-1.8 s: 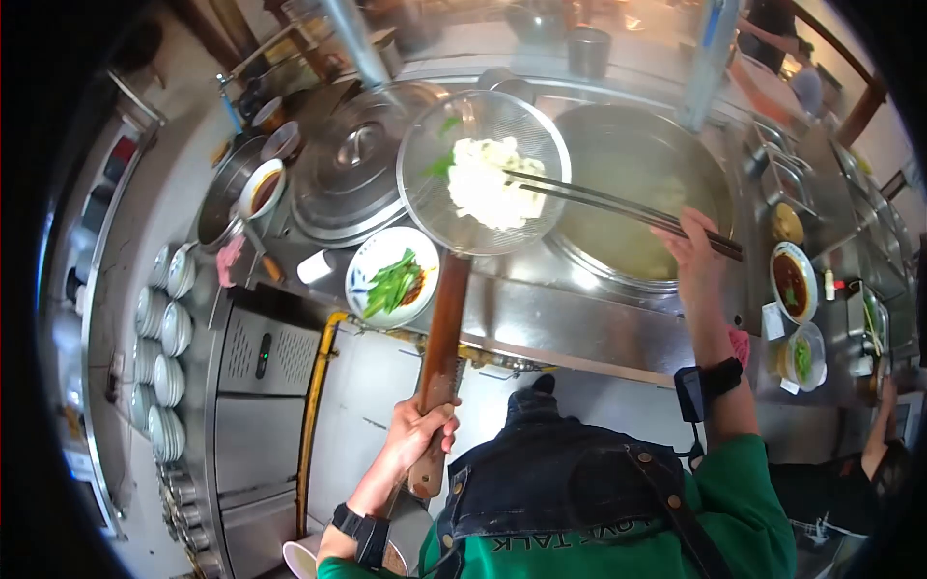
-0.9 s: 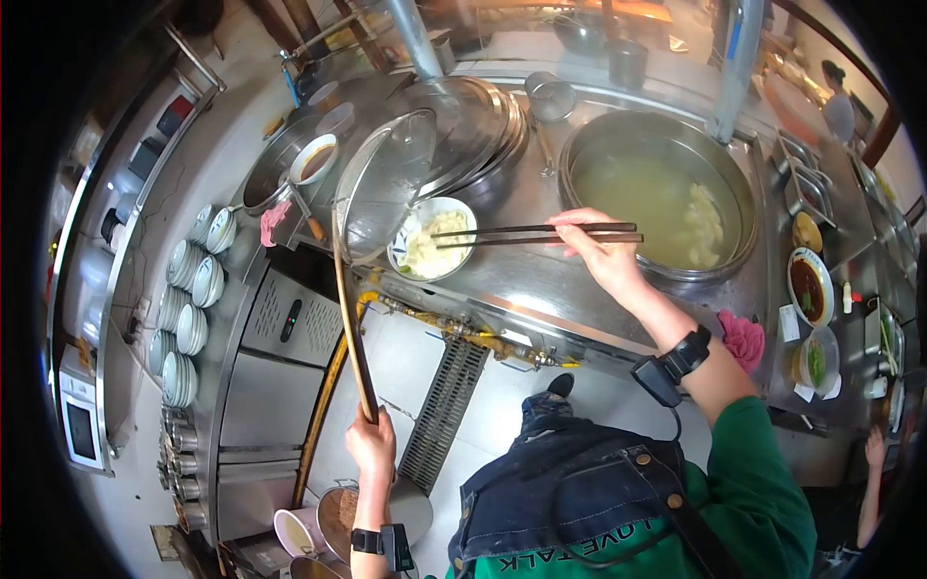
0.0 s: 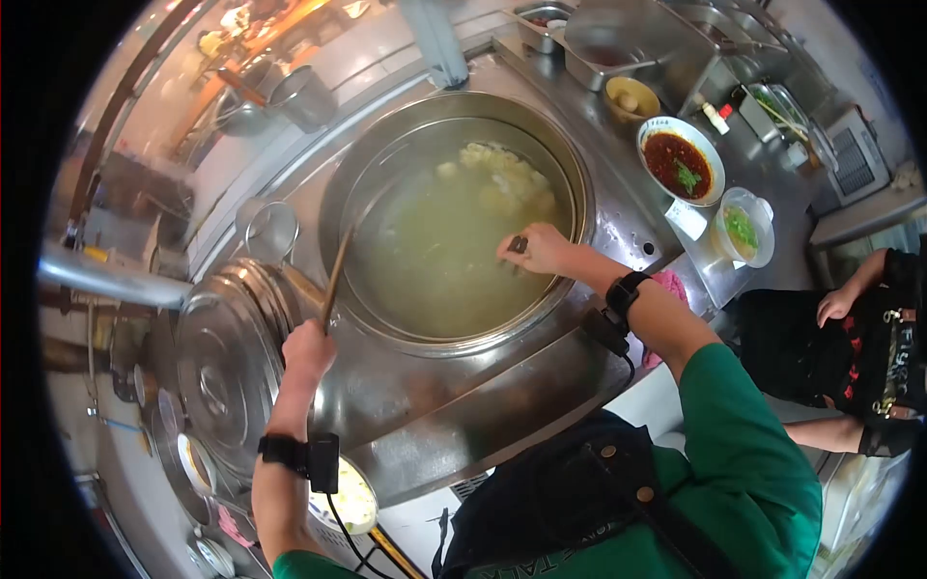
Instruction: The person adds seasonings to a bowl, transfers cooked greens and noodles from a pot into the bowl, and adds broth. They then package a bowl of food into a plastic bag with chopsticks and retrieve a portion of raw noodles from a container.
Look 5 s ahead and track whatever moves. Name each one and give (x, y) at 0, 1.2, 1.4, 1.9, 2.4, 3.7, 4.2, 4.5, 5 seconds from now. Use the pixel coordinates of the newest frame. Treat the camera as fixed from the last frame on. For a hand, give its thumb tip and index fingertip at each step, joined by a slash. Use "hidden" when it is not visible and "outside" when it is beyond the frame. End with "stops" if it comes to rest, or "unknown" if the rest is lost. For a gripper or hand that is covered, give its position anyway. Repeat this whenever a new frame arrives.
wire mesh skimmer with wooden handle: (374, 224) (408, 228) (414, 265) (415, 325) (313, 539) (433, 194) (474, 182) (447, 212) (427, 249)
pair of long dark chopsticks: (517, 250) (531, 182) (551, 185) (544, 229) (358, 426) (633, 160) (621, 196) (633, 195) (583, 254)
large scoop of wontons: hidden hidden hidden hidden hidden (547, 130) (527, 115) (497, 153) (470, 211)
left hand: (326, 338)/(319, 336) (440, 407)/(447, 404) (480, 431)/(486, 422) (543, 478)/(540, 460) outside/(514, 573) (443, 319)/(444, 330) (473, 295)/(481, 298) (456, 336)/(463, 335) (450, 423)/(454, 414)
right hand: (509, 254)/(507, 254) (568, 179)/(558, 175) (604, 173)/(592, 168) (607, 197)/(592, 193) (408, 368)/(390, 357) (639, 163)/(634, 161) (634, 195)/(628, 193) (658, 199)/(650, 195) (610, 258)/(604, 251)

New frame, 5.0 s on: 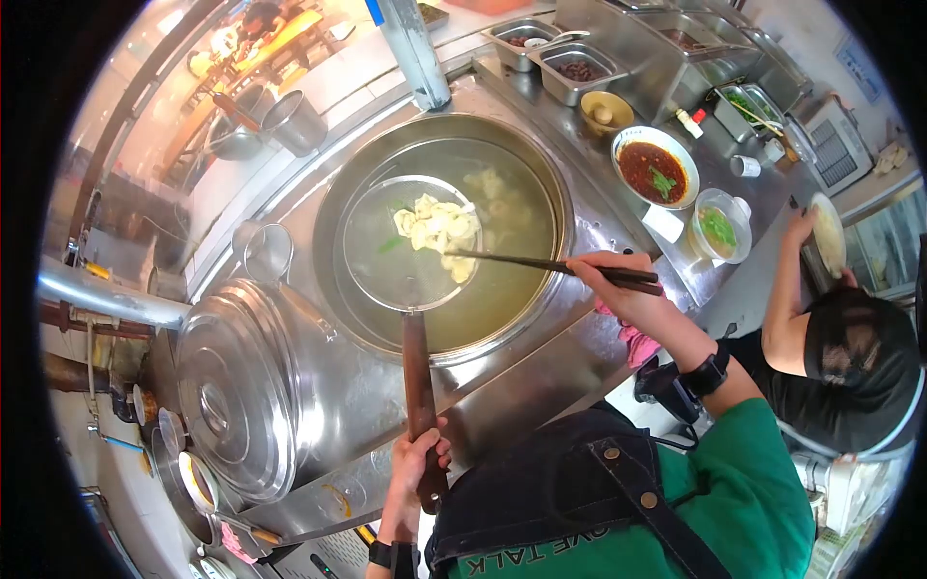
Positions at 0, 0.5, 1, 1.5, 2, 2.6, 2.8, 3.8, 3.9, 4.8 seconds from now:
wire mesh skimmer with wooden handle: (411, 268) (406, 273) (404, 269) (409, 265) (412, 269) (413, 265) (413, 266) (424, 256) (438, 249) (728, 226)
pair of long dark chopsticks: (553, 266) (560, 268) (526, 275) (481, 292) (534, 273) (547, 233) (552, 235) (586, 281) (603, 293) (801, 346)
large scoop of wontons: (440, 232) (423, 244) (423, 245) (429, 241) (433, 245) (438, 243) (435, 241) (456, 235) (471, 224) (716, 202)
left hand: (437, 432)/(442, 424) (444, 438)/(450, 426) (445, 438)/(451, 427) (447, 435)/(451, 423) (446, 434)/(452, 424) (446, 434)/(453, 425) (446, 435)/(453, 425) (445, 433)/(452, 423) (445, 434)/(451, 423) (644, 405)/(644, 397)
right hand: (578, 269)/(573, 262) (597, 288)/(589, 278) (559, 297)/(553, 286) (516, 320)/(497, 304) (557, 281)/(550, 269) (569, 240)/(561, 229) (574, 238)/(568, 227) (624, 281)/(615, 275) (636, 294)/(627, 288) (827, 383)/(822, 370)

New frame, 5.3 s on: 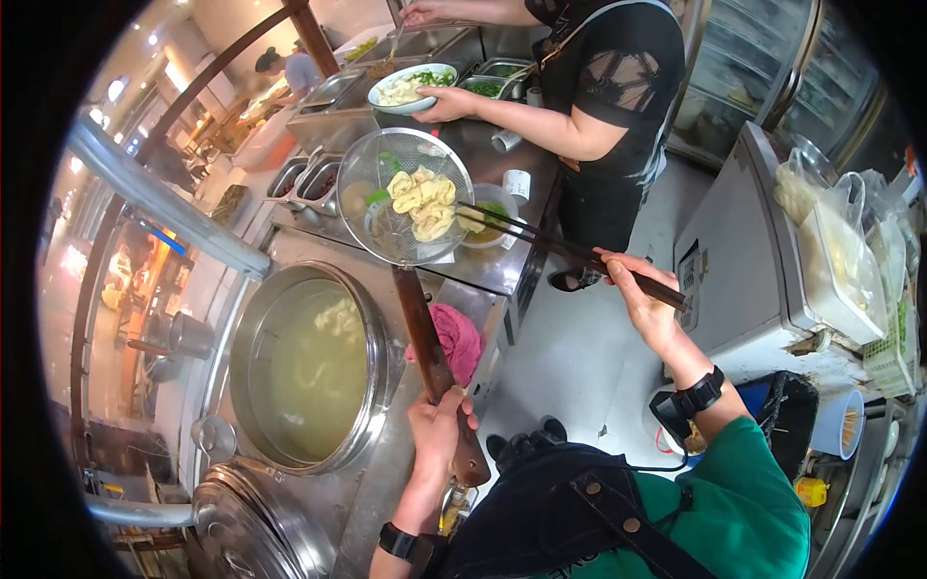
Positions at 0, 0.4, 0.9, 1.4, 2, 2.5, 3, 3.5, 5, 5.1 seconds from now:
wire mesh skimmer with wooden handle: (404, 221) (412, 213) (425, 199) (323, 271) (287, 351) (272, 362) (224, 371) (249, 351) (259, 329) (248, 358)
pair of long dark chopsticks: (568, 252) (559, 241) (582, 247) (546, 242) (374, 319) (331, 316) (337, 358) (390, 319) (429, 291) (377, 317)
large scoop of wontons: (424, 200) (431, 195) (482, 217) stops
left hand: (458, 389)/(461, 391) (476, 385)/(480, 391) (469, 387)/(471, 394) (409, 437)/(416, 437) (319, 425)/(325, 429) (306, 453)/(316, 449) (273, 468)/(280, 462) (292, 471)/(301, 465) (310, 456)/(315, 463) (298, 461)/(303, 468)
right hand: (612, 268)/(606, 259) (606, 256)/(598, 246) (617, 256)/(609, 247) (630, 241)/(616, 236) (406, 306)/(404, 305) (343, 312)/(341, 308) (339, 360)/(336, 355) (420, 299)/(417, 297) (475, 287)/(470, 280) (402, 313)/(397, 306)

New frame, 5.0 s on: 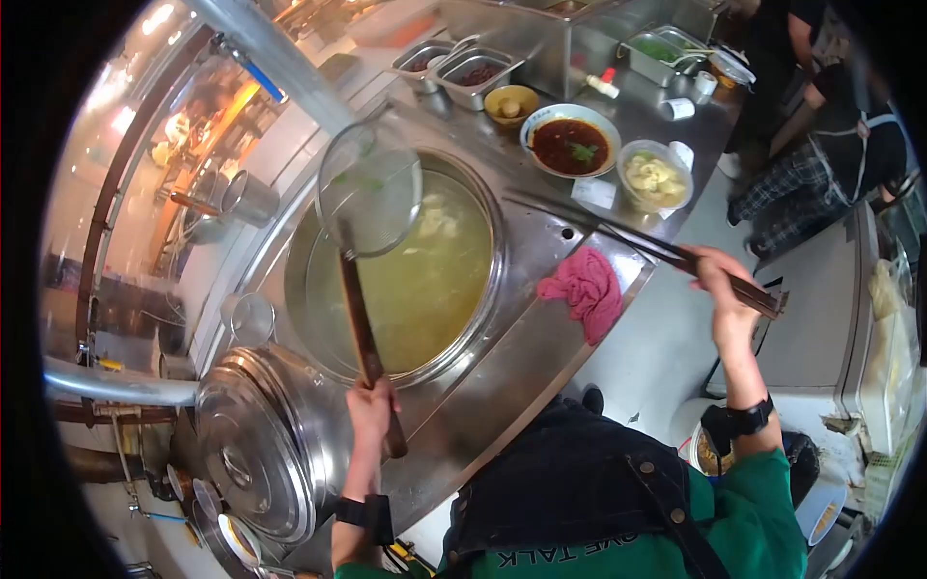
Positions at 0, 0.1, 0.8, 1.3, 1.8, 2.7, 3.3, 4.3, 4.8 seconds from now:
wire mesh skimmer with wooden handle: (365, 207) (335, 238) (410, 242) (409, 242) (342, 253) (445, 162) (535, 96) (389, 269) (421, 242)
pair of long dark chopsticks: (646, 242) (572, 245) (453, 298) (538, 224) (478, 281) (580, 162) (654, 170) (560, 181) (579, 176)
small scoop of wontons: (437, 220) (437, 220) (437, 220) (435, 214) (363, 223) (481, 161) (564, 141) (571, 143) (571, 143)
left hand: (387, 376)/(390, 386) (364, 377)/(368, 386) (396, 330)/(398, 330) (406, 362)/(414, 364) (377, 398)/(385, 391) (413, 355)/(422, 349) (458, 277)/(456, 282) (366, 375)/(363, 383) (414, 323)/(423, 327)
right hand: (706, 262)/(695, 250) (610, 254)/(601, 242) (444, 311)/(451, 307) (563, 220)/(554, 214) (491, 273)/(484, 266) (646, 177)/(639, 161) (707, 196)/(701, 186) (626, 191)/(619, 181) (656, 192)/(651, 181)

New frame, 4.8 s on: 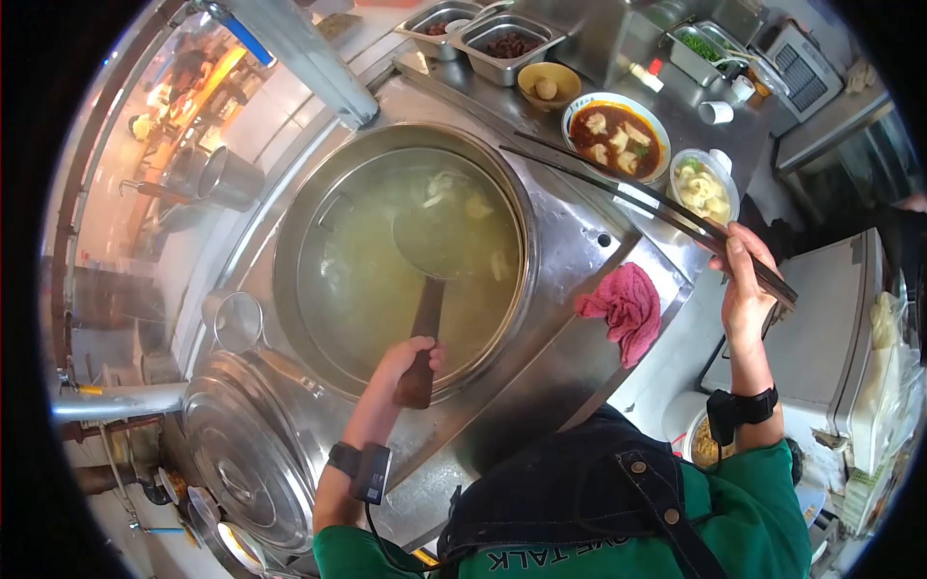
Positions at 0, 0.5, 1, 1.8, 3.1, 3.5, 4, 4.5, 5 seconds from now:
wire mesh skimmer with wooden handle: (439, 246) (405, 252) (327, 273) (321, 270) (304, 278) (492, 166) (590, 100) (497, 99) (333, 288)
pair of long dark chopsticks: (652, 203) (633, 233) (517, 286) (515, 285) (630, 312) (717, 257) (745, 249) (744, 243) (667, 229)
small scoop of wontons: hidden (437, 216) (362, 225) (356, 225) (343, 223) (508, 137) (594, 118) (612, 140) (612, 140)
left hand: (433, 343)/(442, 346) (408, 392)/(417, 387) (373, 449)/(380, 434) (374, 466)/(380, 451) (382, 460)/(387, 440) (468, 402)/(472, 386) (519, 325)/(520, 325) (463, 340)/(467, 330) (317, 378)/(314, 373)
right hand: (736, 242)/(729, 226) (690, 250)/(683, 229) (522, 277)/(513, 268) (530, 279)/(515, 266) (673, 304)/(664, 289) (762, 285)/(753, 262) (764, 278)/(762, 262) (773, 275)/(770, 260) (733, 268)/(727, 252)

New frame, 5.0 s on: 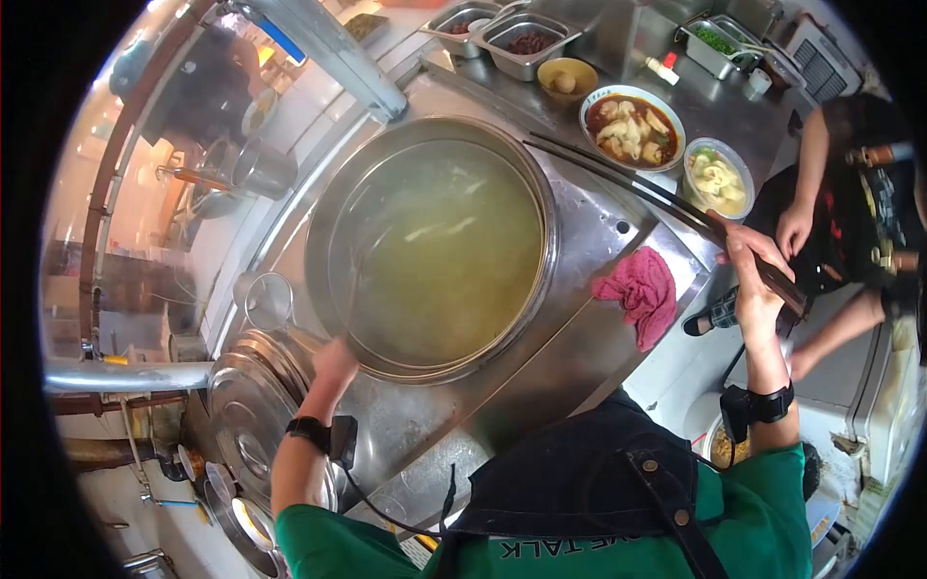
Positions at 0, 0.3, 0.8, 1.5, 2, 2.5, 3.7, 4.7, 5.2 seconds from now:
wire mesh skimmer with wooden handle: (362, 268) (441, 269) (443, 214) (380, 221) (447, 234) (454, 267) (424, 284) (390, 283) (366, 313)
pair of long dark chopsticks: (672, 204) (666, 181) (656, 155) (617, 182) (617, 182) (720, 255) (807, 282) (635, 237) (456, 211)
left hand: (342, 353)/(339, 348) (409, 391)/(407, 399) (453, 308)/(463, 310) (370, 362)/(371, 368) (453, 356)/(463, 355) (445, 392)/(456, 389) (433, 413)/(441, 407) (435, 442)/(443, 431) (395, 458)/(406, 449)
right hand: (737, 241)/(732, 226) (741, 214)/(734, 201) (746, 192)/(739, 177) (686, 201)/(677, 192) (693, 206)/(683, 195) (778, 286)/(773, 273) (825, 319)/(826, 308) (708, 239)/(701, 228) (508, 193)/(500, 184)

